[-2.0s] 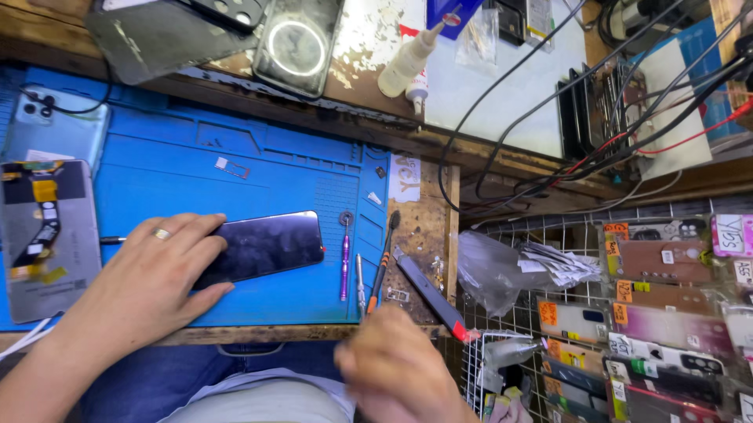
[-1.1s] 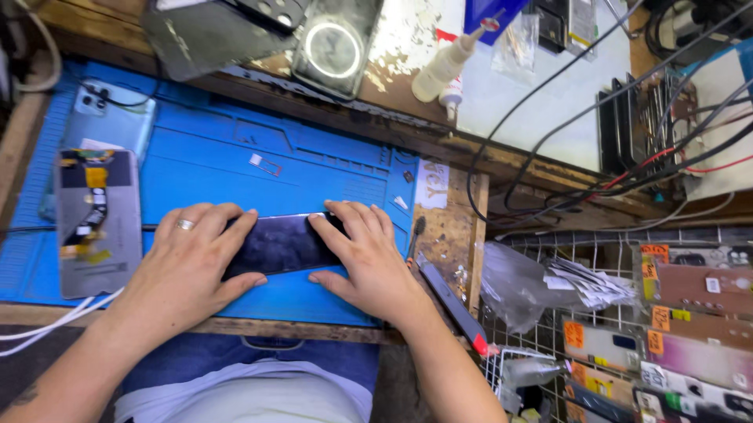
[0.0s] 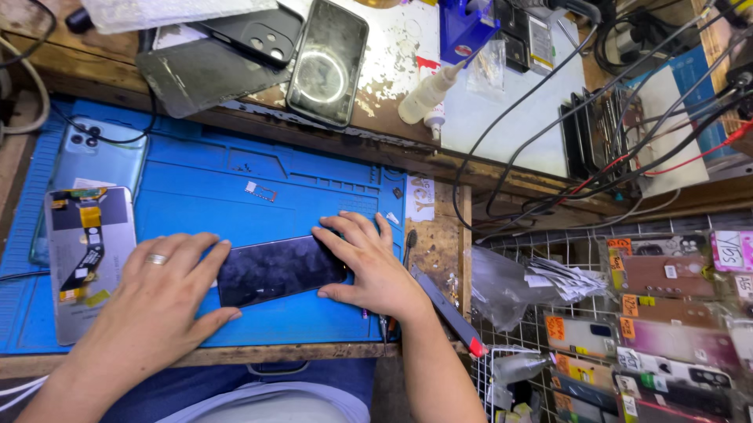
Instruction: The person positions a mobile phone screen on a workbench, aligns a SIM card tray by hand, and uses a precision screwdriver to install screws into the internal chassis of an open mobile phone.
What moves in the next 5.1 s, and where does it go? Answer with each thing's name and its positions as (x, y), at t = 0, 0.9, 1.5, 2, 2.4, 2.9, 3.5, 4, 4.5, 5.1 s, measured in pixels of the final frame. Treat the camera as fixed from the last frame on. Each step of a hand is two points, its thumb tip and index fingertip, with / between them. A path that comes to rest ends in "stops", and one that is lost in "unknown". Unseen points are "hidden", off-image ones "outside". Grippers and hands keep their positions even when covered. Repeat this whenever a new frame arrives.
black-screened smartphone: (280, 269) (287, 265) (284, 267) (288, 268) (290, 259) (295, 265) (288, 277) (293, 283) (286, 272) (289, 271)
left hand: (236, 314)/(223, 243) (224, 208)/(208, 164) (254, 273)/(242, 233) (265, 308)/(266, 248) (262, 303)/(256, 253) (255, 302)/(269, 264) (245, 307)/(233, 291) (248, 315)/(239, 299) (238, 269)/(231, 258) (250, 318)/(250, 266)
right hand: (322, 298)/(314, 230) (326, 293)/(318, 227) (338, 294)/(336, 222) (338, 292)/(332, 224) (336, 279)/(333, 217) (332, 256)/(332, 226) (341, 269)/(339, 251) (343, 275)/(337, 255) (336, 265)/(339, 222) (330, 267)/(330, 231)

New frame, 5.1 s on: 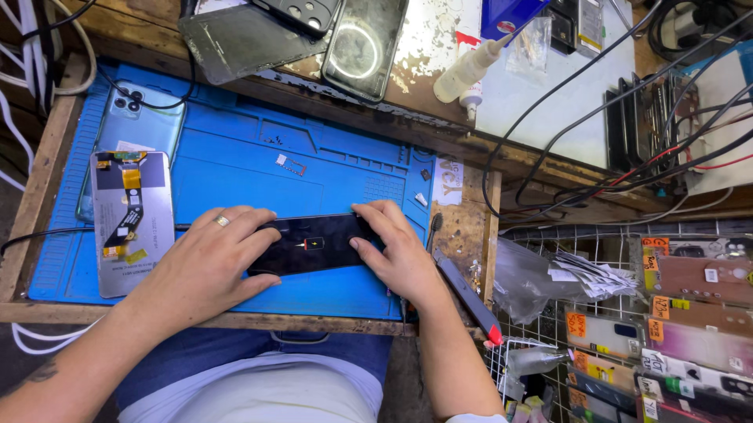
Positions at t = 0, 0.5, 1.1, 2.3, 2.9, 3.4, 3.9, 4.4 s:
black-screened smartphone: (313, 243) (303, 243) (295, 245) (283, 250) (311, 246) (313, 253) stops
SIM card tray: (295, 168) (295, 168) (295, 168) (295, 168) (295, 168) (295, 168) (295, 168) (286, 181)
left hand: (273, 286)/(276, 235) (267, 284)/(273, 236) (287, 280)/(281, 240) (269, 280)/(260, 223) (269, 279)/(261, 228) (293, 236)/(289, 203) (276, 175)/(277, 167) (278, 183)/(270, 174)
right hand: (352, 243)/(354, 208) (337, 274)/(330, 231) (315, 274)/(310, 223) (291, 280)/(280, 216) (352, 270)/(348, 208) (392, 206)/(400, 184) (398, 203)/(402, 190) (392, 206)/(397, 192)

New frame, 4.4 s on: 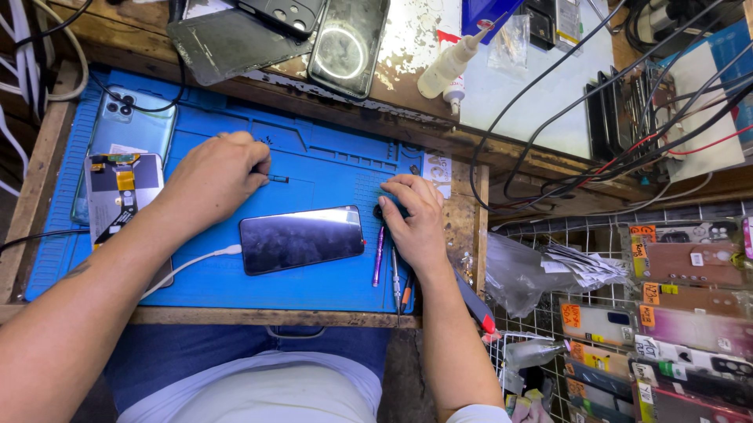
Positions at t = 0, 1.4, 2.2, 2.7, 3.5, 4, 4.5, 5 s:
SIM card tray: (277, 179) (313, 201) (310, 198) (310, 196) (313, 201) (312, 201) stops
left hand: (269, 182)/(261, 173) (308, 208)/(312, 216) (302, 206)/(303, 207) (301, 205)/(303, 206) (305, 210)/(308, 212) (299, 205)/(308, 210) (298, 204)/(309, 209) (304, 212)/(306, 221)
right hand: (382, 201)/(386, 188) (317, 202)/(312, 192) (317, 200)/(312, 191) (314, 207)/(312, 186) (310, 215)/(312, 188) (314, 212)/(313, 185) (315, 212)/(314, 185) (312, 215)/(306, 188)

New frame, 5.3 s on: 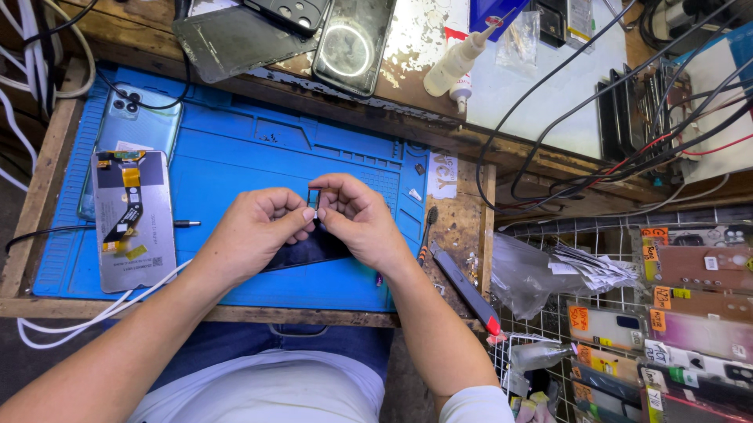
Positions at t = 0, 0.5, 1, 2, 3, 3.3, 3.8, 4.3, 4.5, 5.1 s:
SIM card tray: (313, 202) (313, 204) (308, 198) (315, 196) (334, 198) (324, 200) (323, 207) (321, 210) (321, 210) (321, 203)
left hand: (310, 212)/(313, 221) (309, 216)/(314, 222) (306, 209)/(312, 212) (309, 208)/(301, 213) (324, 216)/(324, 210) (318, 213)/(323, 214) (319, 221)/(322, 225) (317, 224)/(320, 226) (317, 222)/(320, 225) (311, 224)/(303, 216)
right hand: (317, 213)/(311, 187) (317, 215)/(311, 190) (317, 212)/(314, 209) (318, 211)/(318, 178) (331, 211)/(334, 181) (331, 214)/(326, 185) (328, 218)/(324, 192) (328, 217)/(320, 196) (326, 219)/(320, 193) (325, 214)/(325, 190)

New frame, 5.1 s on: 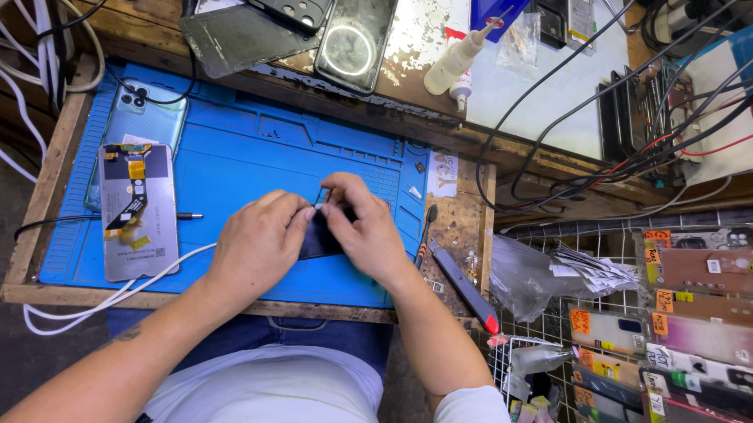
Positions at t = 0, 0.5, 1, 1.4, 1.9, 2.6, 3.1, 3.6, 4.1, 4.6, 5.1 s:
SIM card tray: (321, 199) (338, 199) (336, 203) (337, 203) (339, 205) (332, 206) (333, 204) (332, 206) (333, 203) stops
small white SIM card: (318, 207) (331, 208) (330, 214) (332, 215) (334, 218) (325, 219) (310, 211) (314, 212) (319, 210) (322, 204) (326, 205)
left hand: (311, 219)/(303, 211) (310, 223)/(314, 212) (322, 216)/(329, 221) (321, 215)/(329, 222) (322, 218)/(334, 225) (319, 220)/(325, 221) (299, 210)/(309, 217) (304, 210)/(312, 214) (313, 211)/(316, 209) (318, 204)/(325, 200) (318, 204)/(325, 207)
right hand: (325, 209)/(326, 186) (337, 210)/(345, 181) (335, 216)/(340, 185) (340, 217)/(339, 184) (340, 220)/(338, 189) (336, 213)/(329, 187) (341, 207)/(334, 183) (341, 207)/(334, 185) (338, 205)/(339, 192) (330, 207)/(333, 179) (327, 210)/(328, 180)

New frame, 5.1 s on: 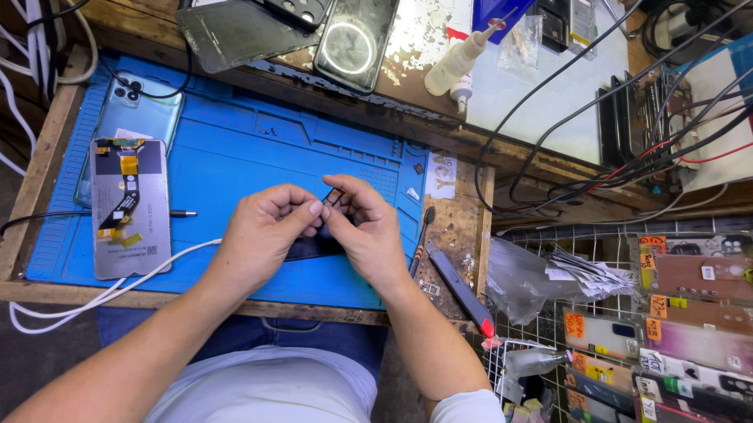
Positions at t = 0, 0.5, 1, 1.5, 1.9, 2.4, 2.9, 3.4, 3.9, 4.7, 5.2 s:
black-screened smartphone: (309, 246) (309, 246) (309, 246) (309, 246) (308, 232) (305, 239) (306, 241) (304, 242) (305, 241) (308, 244) (302, 221)
SIM card tray: (332, 199) (329, 196) (328, 198) (323, 198) (395, 168) (365, 227) (362, 230) (361, 232) (360, 232) hidden hidden
small white SIM card: (321, 206) (318, 206) (318, 207) (355, 188) (384, 174) hidden hidden hidden hidden hidden hidden
left hand: (314, 204)/(321, 207) (312, 200)/(316, 202) (312, 199)/(321, 207) (308, 208)/(304, 215) (319, 261)/(311, 193) (297, 264)/(320, 227) (298, 267)/(323, 236) (300, 267)/(324, 236) (300, 269)/(324, 235) (299, 268)/(323, 239) (297, 253)/(297, 210)
right hand: (323, 210)/(324, 180) (327, 207)/(328, 179) (324, 210)/(324, 176) (320, 213)/(328, 182) (383, 178)/(404, 156) (372, 231)/(382, 215) (367, 238)/(369, 227) (368, 239)/(372, 230) (367, 237)/(371, 227) (371, 252)/(377, 222) (406, 237)/(418, 217)

